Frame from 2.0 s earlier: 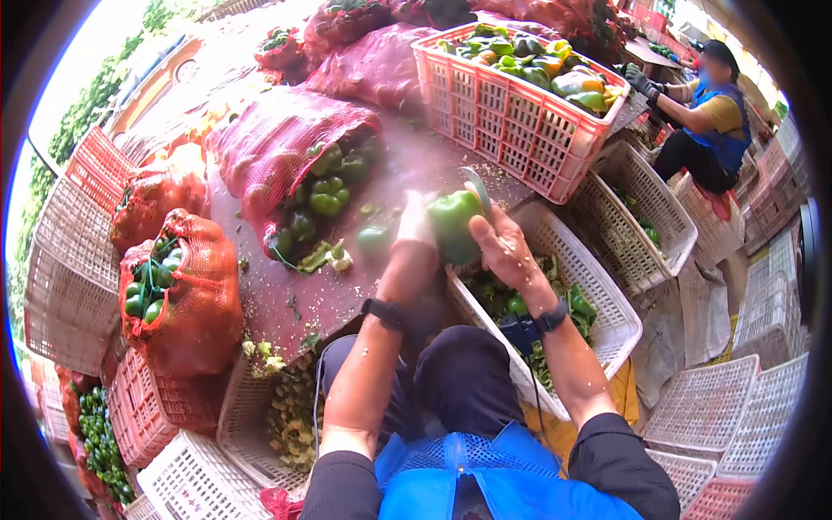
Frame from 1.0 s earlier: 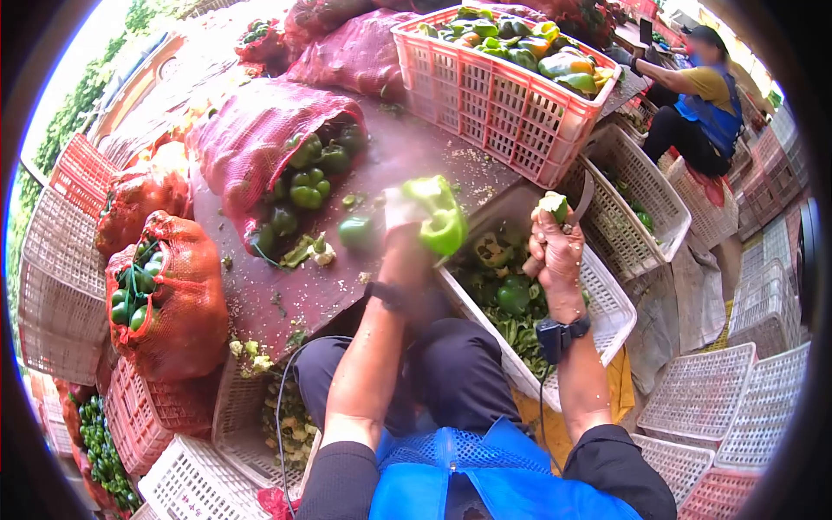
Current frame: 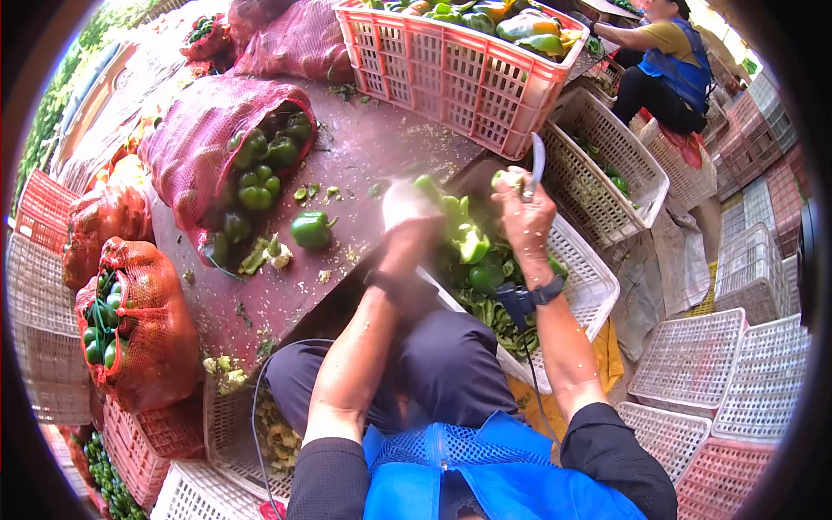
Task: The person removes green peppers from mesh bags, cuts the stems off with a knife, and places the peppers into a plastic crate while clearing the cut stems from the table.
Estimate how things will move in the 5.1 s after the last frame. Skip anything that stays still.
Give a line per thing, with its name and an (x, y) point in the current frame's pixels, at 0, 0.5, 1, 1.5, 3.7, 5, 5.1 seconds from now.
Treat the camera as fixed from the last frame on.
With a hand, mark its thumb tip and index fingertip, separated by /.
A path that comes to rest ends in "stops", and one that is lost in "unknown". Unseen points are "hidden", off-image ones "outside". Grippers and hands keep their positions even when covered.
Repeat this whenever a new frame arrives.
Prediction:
curved knife: (534, 174) (522, 201) (539, 213) (460, 184) (419, 182) (516, 163) (563, 207)
green bell pepper: (445, 211) (469, 208) (486, 226) hidden hidden hidden hidden
green bell pepper: (312, 230) (312, 230) (312, 230) (312, 230) (404, 196) (391, 180) (378, 184)
left hand: (439, 202)/(432, 205) (462, 202)/(448, 198) (487, 206)/(481, 189) (458, 223)/(460, 212) (373, 169)/(403, 179) (380, 170)/(373, 151) (372, 165)/(390, 164)
right hand: (494, 186)/(501, 172) (485, 227)/(493, 210) (522, 233)/(519, 212) (462, 222)/(460, 190) (414, 206)/(415, 177) (463, 180)/(463, 171) (515, 218)/(521, 198)

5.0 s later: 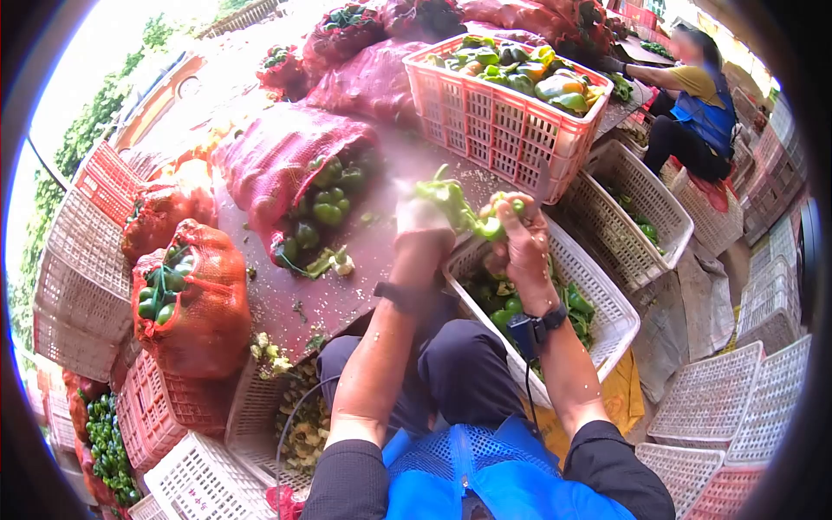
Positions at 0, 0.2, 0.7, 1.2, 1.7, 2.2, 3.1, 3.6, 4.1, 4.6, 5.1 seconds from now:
curved knife: (539, 195) (578, 233) (497, 234) (543, 196) (335, 228) (333, 228) (338, 226) (488, 235) (370, 188) (347, 181) (404, 182)
green bell pepper: (449, 205) (438, 209) (482, 238) (502, 257) hidden hidden hidden hidden hidden hidden hidden
green bell pepper: (330, 205) (330, 205) (330, 205) (330, 205) (330, 205) (330, 205) (330, 205) (336, 200) (343, 194) (347, 195) (390, 193)
left hand: (441, 198)/(436, 183) (435, 193)/(448, 195) (472, 254)/(473, 241) (485, 221)/(484, 214) (309, 257)/(308, 245) (295, 268)/(295, 256) (267, 294)/(265, 278) (328, 202)/(321, 199) (341, 200)/(338, 195) (341, 201)/(343, 196) (383, 214)/(372, 189)
right hand: (501, 206)/(501, 200) (540, 241)/(546, 226) (487, 245)/(483, 222) (519, 222)/(524, 205) (348, 255)/(338, 232) (333, 260)/(333, 254) (343, 251)/(350, 244) (478, 261)/(485, 256) (362, 211)/(371, 192) (334, 209)/(342, 185) (374, 205)/(388, 178)

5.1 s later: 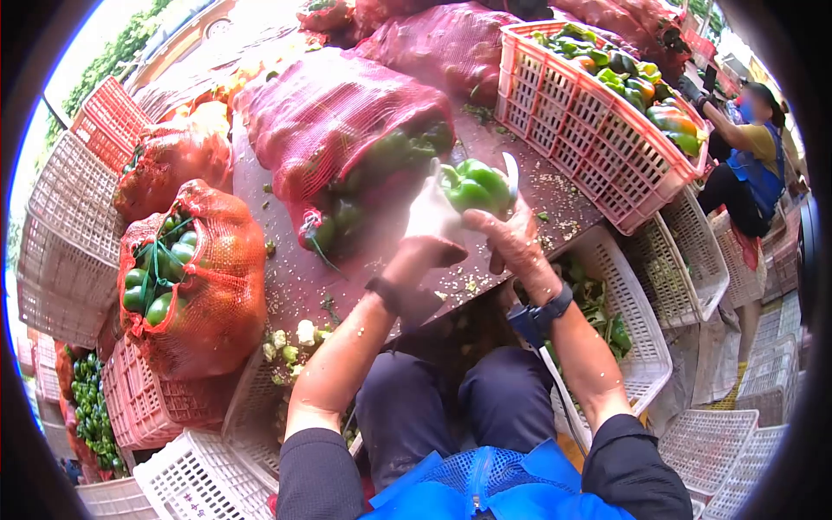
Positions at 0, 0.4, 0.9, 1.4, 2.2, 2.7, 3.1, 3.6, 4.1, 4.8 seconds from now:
curved knife: (512, 187) (518, 196) (517, 218) (552, 225) (616, 245) (587, 237) (565, 231) (603, 214) (656, 219) (654, 242)
green bell pepper: (476, 190) (466, 197) (451, 207) (494, 230) (515, 245) (558, 265) (544, 235) (550, 228) hidden hidden
white plastic crate with red lettering: (198, 481) (198, 481) (198, 481) (198, 481) (198, 481) (198, 481) (198, 481) (198, 481) (198, 481) (200, 514)
left hand: (466, 216)/(453, 178) (486, 243)/(449, 170) (461, 220)/(407, 164) (450, 190)/(470, 195) (502, 230)/(503, 209) (534, 275)/(541, 270) (542, 258)/(544, 250) (551, 262)/(550, 244) (320, 231)/(319, 215) (203, 491)/(185, 490)
right hand: (472, 211)/(486, 175) (485, 229)/(482, 194) (527, 237)/(511, 264) (537, 266)/(524, 222) (583, 265)/(577, 243) (567, 297)/(579, 243) (551, 264)/(548, 235) (576, 215)/(579, 200) (624, 230)/(627, 217) (623, 254)/(625, 242)

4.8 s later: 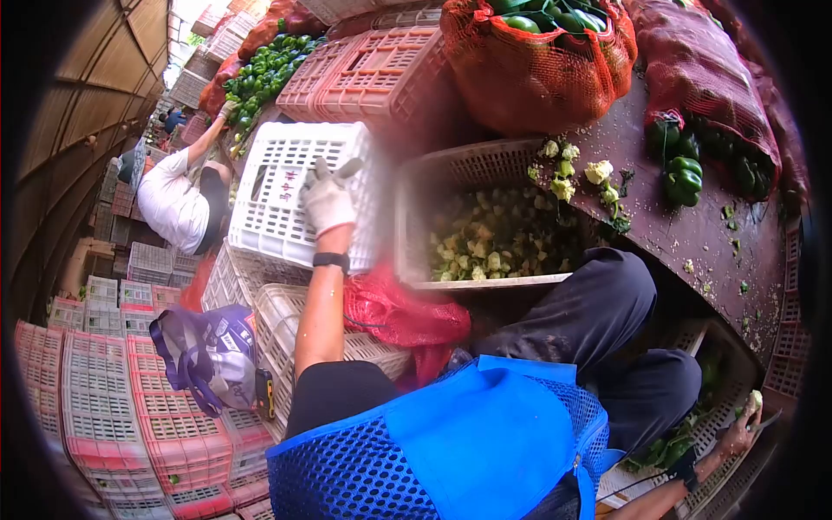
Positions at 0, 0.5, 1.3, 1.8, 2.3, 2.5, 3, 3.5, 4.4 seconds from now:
curved knife: (762, 426) (757, 428) (749, 427) (749, 421) (738, 418) (726, 421) (769, 412) (774, 397) (728, 236)
white plastic crate with red lettering: (309, 195) (301, 214) (311, 187) (303, 213) stops
left hand: (345, 180)/(327, 165) (271, 212)/(276, 204) (263, 179)/(264, 162) (268, 227)/(263, 202) (247, 191)/(245, 178) (320, 110)/(319, 87) (748, 344)/(757, 339) (750, 322)/(756, 317) (692, 184)/(695, 176)
right hand: (752, 404)/(756, 401) (746, 407)/(751, 405) (739, 407)/(743, 405) (737, 399)/(740, 399) (735, 406)/(729, 399) (728, 415)/(728, 401) (757, 398)/(768, 377) (761, 365)/(778, 357) (708, 239)/(713, 227)

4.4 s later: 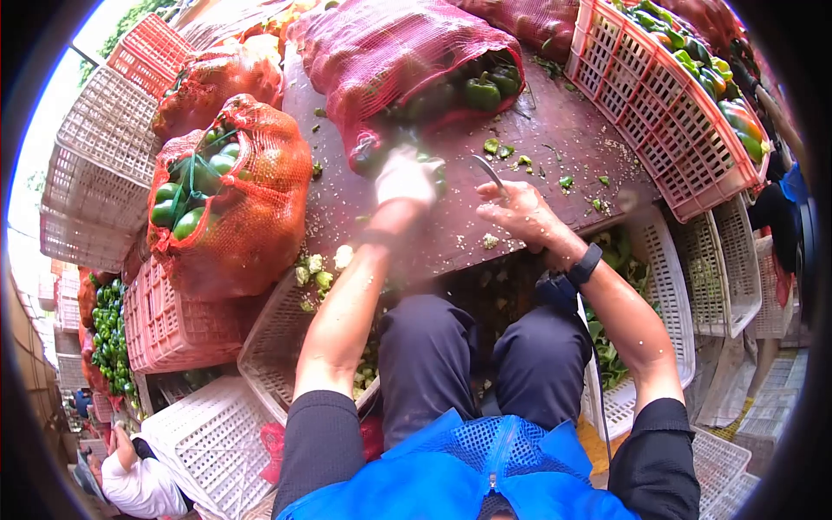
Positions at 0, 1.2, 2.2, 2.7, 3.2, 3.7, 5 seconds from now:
curved knife: (497, 181) hidden (621, 213) (644, 225) (662, 236) (677, 246) hidden
green bell pepper: (426, 173) (489, 202) (574, 221) (587, 194) (546, 201) (565, 229) hidden
left hand: (431, 173)/(429, 161) (439, 173)/(455, 163) (553, 189)/(561, 185) (574, 203)/(571, 186) (547, 187)/(553, 188) (513, 171)/(568, 200) unknown
right hand: (477, 211)/(478, 189) (516, 265)/(555, 189) (583, 243)/(594, 185) (585, 215)/(584, 177) (541, 232)/(535, 201) (652, 251)/(654, 235) unknown

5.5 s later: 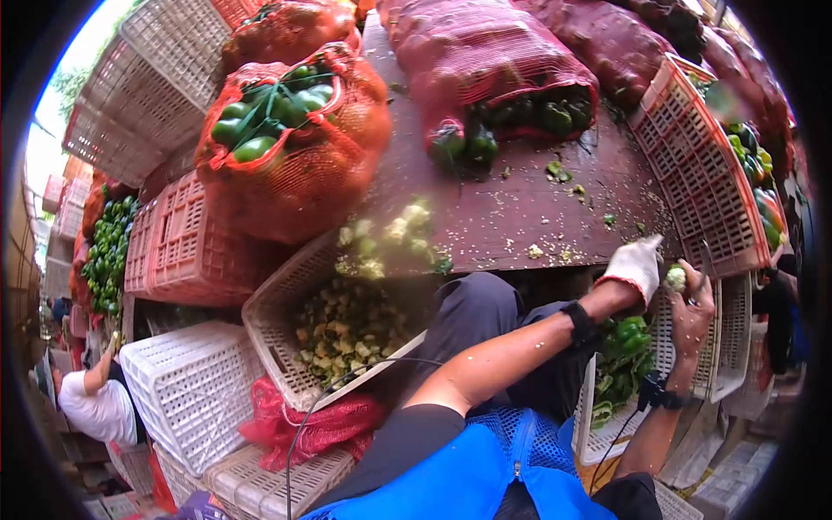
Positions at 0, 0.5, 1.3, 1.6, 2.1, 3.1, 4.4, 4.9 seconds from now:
curved knife: (702, 273) (629, 215) (609, 252) (635, 224) (676, 264) hidden (706, 319) hidden
green bell pepper: (480, 147) (484, 150) (489, 155) (607, 227) (641, 251) (650, 246) (663, 231) (669, 300)
left hand: (651, 268)/(651, 245) (498, 140)/(489, 145) (498, 154)/(494, 155) (612, 230)/(625, 208) (633, 221)/(646, 239) (644, 222)/(637, 229) (662, 203)/(663, 225) (673, 282)/(666, 297)
right hand: (673, 283)/(682, 260) (601, 223)/(595, 219) (598, 267)/(590, 261) (642, 230)/(604, 228) (643, 272)/(650, 243) (669, 284)/(673, 259) (688, 309)/(693, 300) (665, 319)/(682, 284)

